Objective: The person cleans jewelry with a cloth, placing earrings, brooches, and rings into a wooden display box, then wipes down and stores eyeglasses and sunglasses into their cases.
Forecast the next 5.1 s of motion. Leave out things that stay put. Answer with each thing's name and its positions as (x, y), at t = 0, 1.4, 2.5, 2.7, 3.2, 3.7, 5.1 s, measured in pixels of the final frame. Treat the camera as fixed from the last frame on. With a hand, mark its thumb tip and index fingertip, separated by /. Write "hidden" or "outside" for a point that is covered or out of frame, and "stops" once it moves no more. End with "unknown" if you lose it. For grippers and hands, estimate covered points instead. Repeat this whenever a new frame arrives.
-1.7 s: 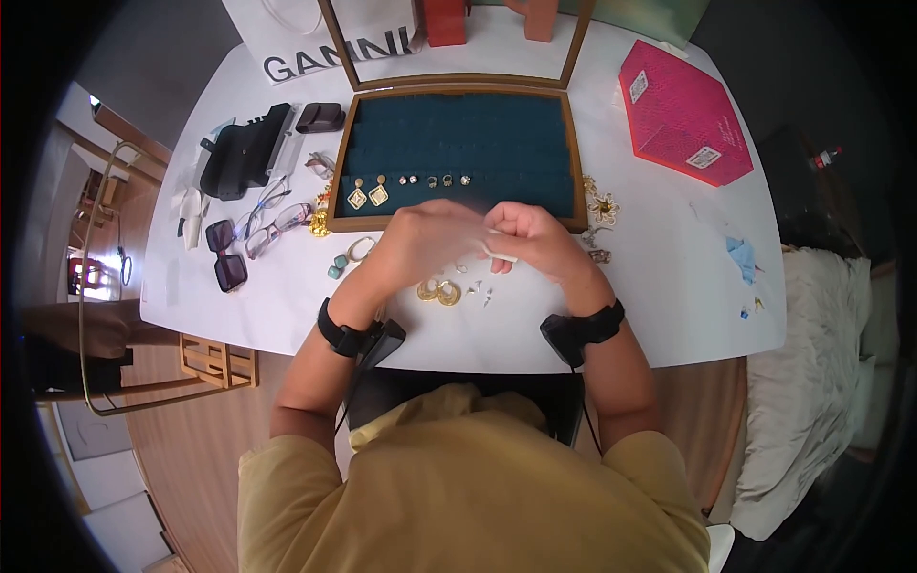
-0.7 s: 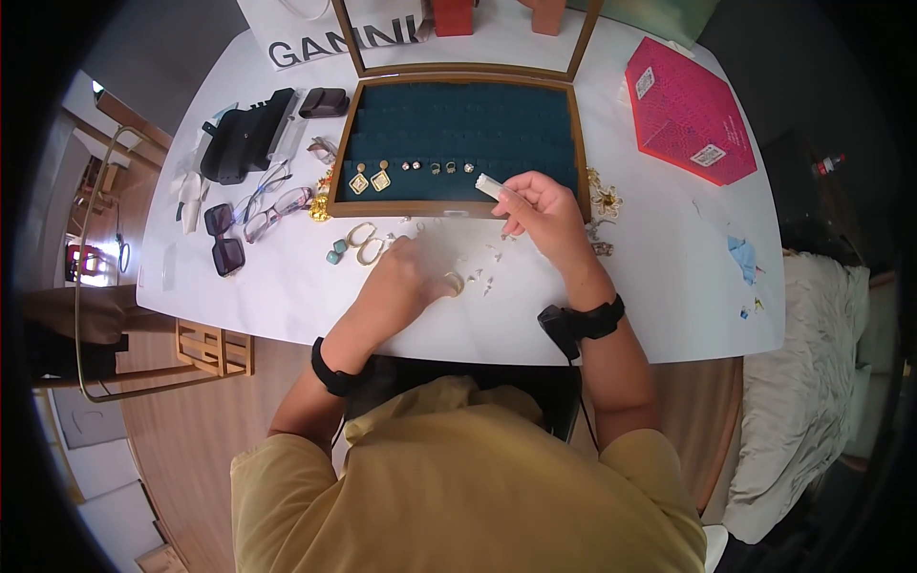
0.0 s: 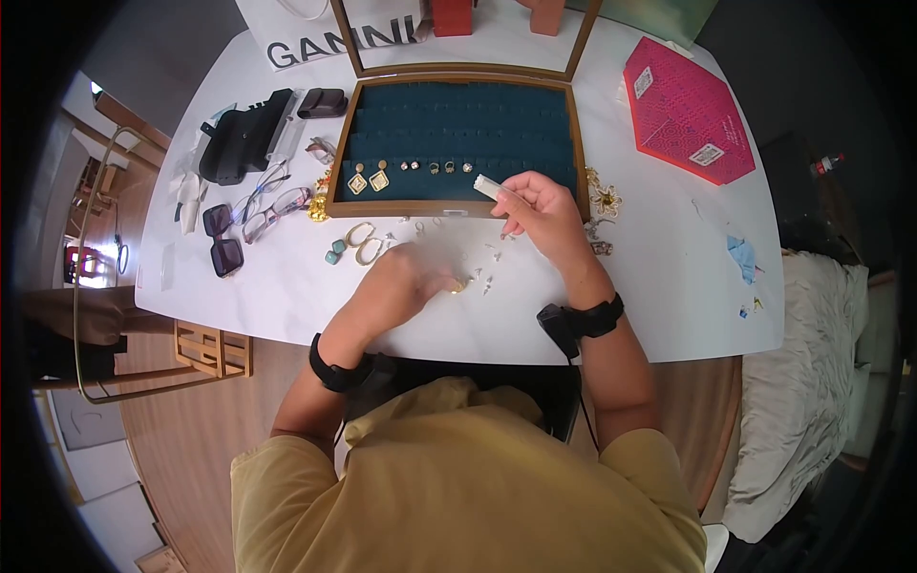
left hand: (444, 281)/(441, 275) (454, 224)/(454, 215) (474, 259)/(481, 244) (468, 266)/(475, 253) stops

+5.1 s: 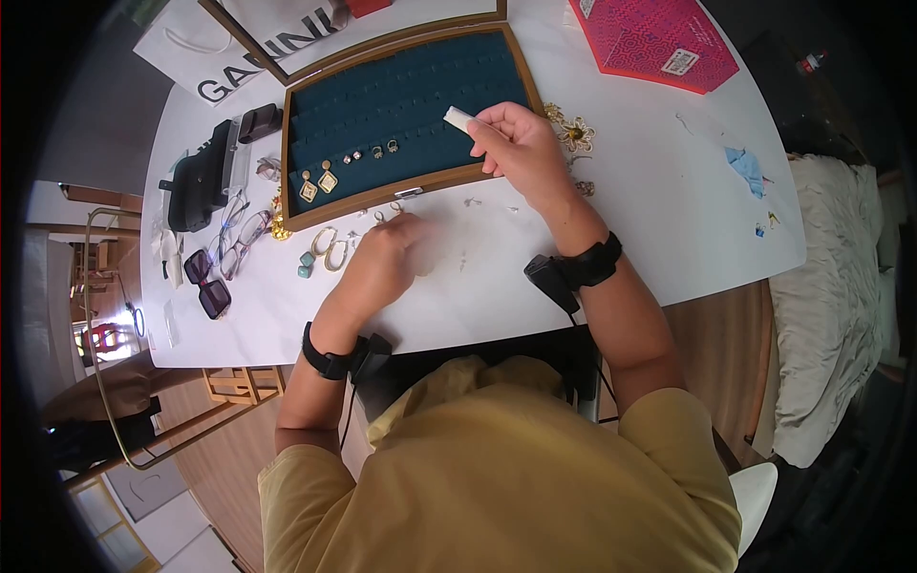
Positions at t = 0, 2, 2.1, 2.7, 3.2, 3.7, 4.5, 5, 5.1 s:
left hand: (431, 245)/(438, 232) (427, 257)/(437, 242) (428, 259)/(438, 243) (428, 258)/(439, 242) (427, 255)/(437, 241) (426, 260)/(431, 247) (443, 264)/(440, 256) (423, 244)/(419, 237) (419, 237)/(417, 231)

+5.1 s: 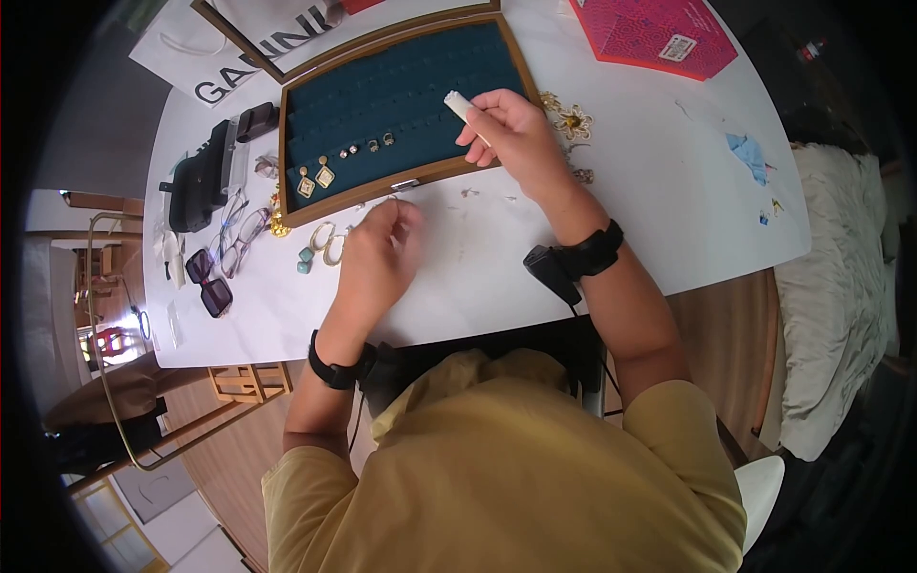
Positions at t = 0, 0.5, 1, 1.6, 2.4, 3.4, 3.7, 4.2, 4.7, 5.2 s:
folded white cloth: (461, 107) (467, 110) (466, 110) (461, 111) (447, 122) (440, 138) (439, 163) (484, 95) stops
chunky gold hoop earring: hidden (420, 256) (420, 256) (414, 216) (407, 158) (429, 171) (415, 163) (404, 154) (435, 139) (435, 142)
left hand: (415, 228)/(413, 222) (391, 134)/(389, 130) (405, 142)/(401, 134) (418, 261)/(414, 236) (386, 150)/(391, 155) (409, 165)/(413, 162) (391, 155)/(397, 152) (388, 151)/(391, 145) (423, 128)/(424, 121) (437, 155)/(427, 130)
right hand: (467, 111)/(462, 112) (470, 106)/(459, 109) (469, 107)/(458, 110) (464, 108)/(458, 115) (454, 126)/(450, 126) (440, 149)/(445, 145) (427, 172)/(429, 169) (485, 99)/(487, 101) stops

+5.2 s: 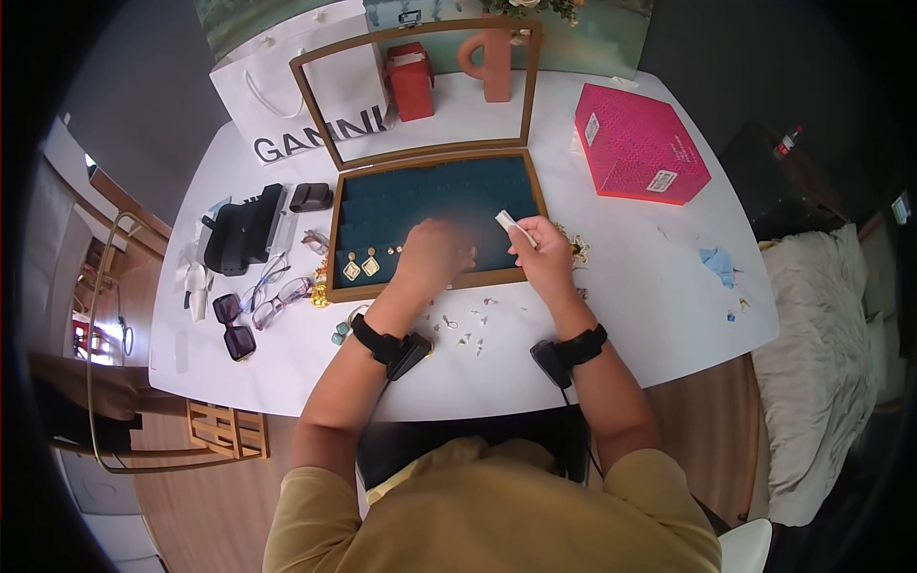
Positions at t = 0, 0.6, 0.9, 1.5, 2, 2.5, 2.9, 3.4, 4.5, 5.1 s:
folded white cloth: (510, 225) (510, 226) (509, 225) (465, 279) (480, 271) (510, 230) (518, 223) stops
chunky gold hoop earring: (429, 343) (434, 338) (437, 336) (456, 260) (461, 266) (454, 259) hidden hidden (490, 249) (490, 249)
left hand: (472, 267)/(467, 246) (423, 350)/(413, 339) (432, 337)/(427, 332) (440, 254)/(448, 255) (445, 260)/(449, 259) (441, 250)/(446, 251) (480, 238)/(477, 241) (484, 232)/(476, 231) (388, 347)/(381, 340) (392, 347)/(391, 341)
right hand: (511, 229)/(512, 230) (510, 229)/(511, 230) (509, 230)/(510, 232) (470, 282)/(474, 275) (474, 272)/(477, 273) (510, 237)/(513, 239) (518, 228)/(520, 231) stops

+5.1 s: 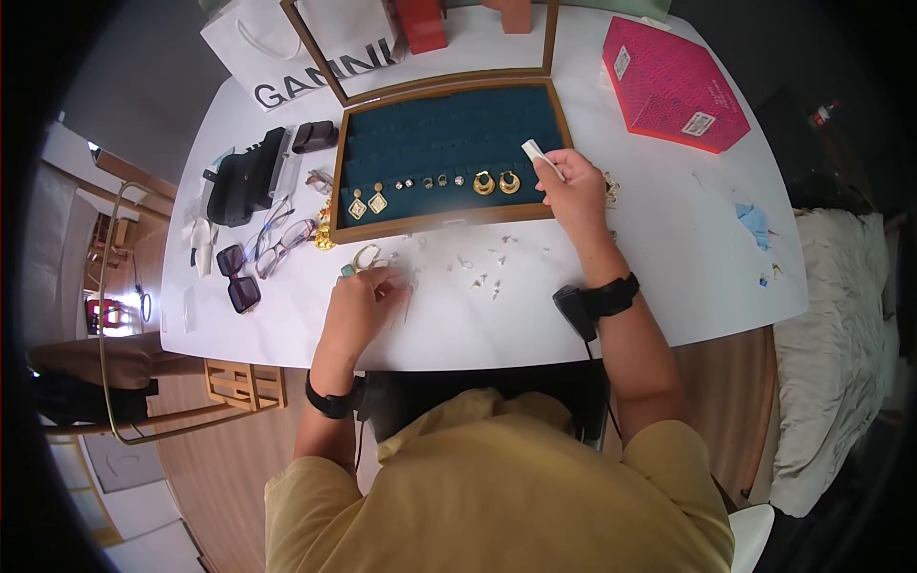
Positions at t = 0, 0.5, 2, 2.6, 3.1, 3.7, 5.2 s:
folded white cloth: (536, 153) (521, 161) (563, 137) (584, 133) (584, 133) (580, 134) (542, 161)
silver ring earring with long dangles: hidden (460, 187) hidden (541, 186) stops
left hand: (399, 291)/(398, 284) (446, 174)/(452, 180) (477, 133)/(486, 146) (541, 162)/(539, 175) (535, 165)/(533, 166) (481, 153)/(475, 145) (512, 150)/(523, 157)
right hand: (537, 161)/(538, 163) (522, 168)/(525, 169) (564, 148)/(566, 151) (586, 140)/(585, 145) (587, 139)/(585, 144) (583, 140)/(581, 145) (539, 162)/(544, 161)

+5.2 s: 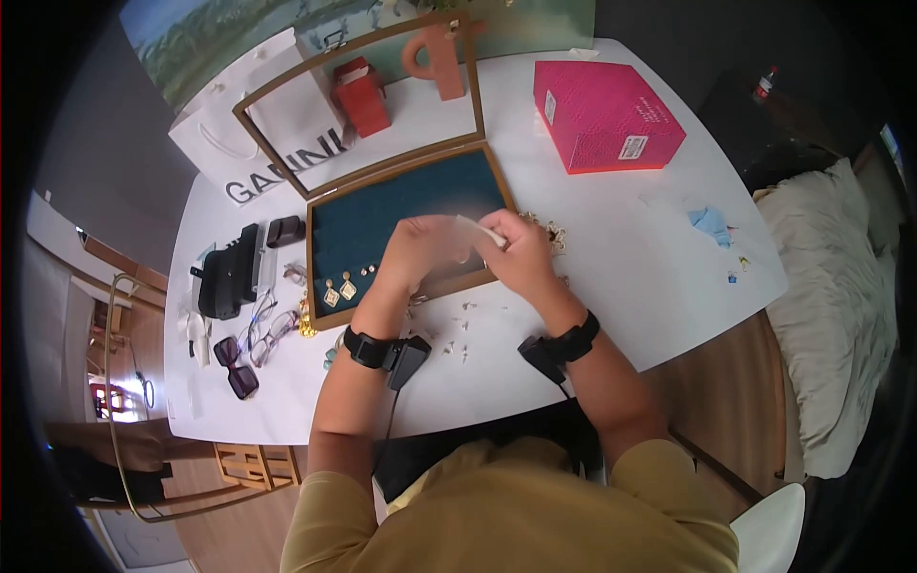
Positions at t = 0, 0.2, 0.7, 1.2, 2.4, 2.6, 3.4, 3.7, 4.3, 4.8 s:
folded white cloth: (480, 231) (486, 217) (476, 232) (508, 203) (520, 191) (518, 191) (513, 193) (506, 196) (492, 223) (484, 322)
silver ring earring with long dangles: hidden hidden (456, 213) (444, 206) (504, 243) stops
left hand: (452, 225)/(464, 229) (456, 217)/(469, 222) (444, 208)/(459, 213) (435, 196)/(451, 202) (496, 227)/(495, 223) (499, 224)/(497, 219) (489, 274)/(485, 257) (440, 367)/(438, 353) (335, 358)/(334, 347) (338, 347)/(332, 336)
right hand: (477, 232)/(482, 230) (482, 225)/(488, 223) (474, 237)/(480, 235) (508, 209)/(512, 213) (521, 197)/(523, 200) (520, 197)/(523, 200) (517, 198)/(519, 202) (510, 203)/(514, 207) (496, 234)/(501, 236) (485, 326)/(489, 327)

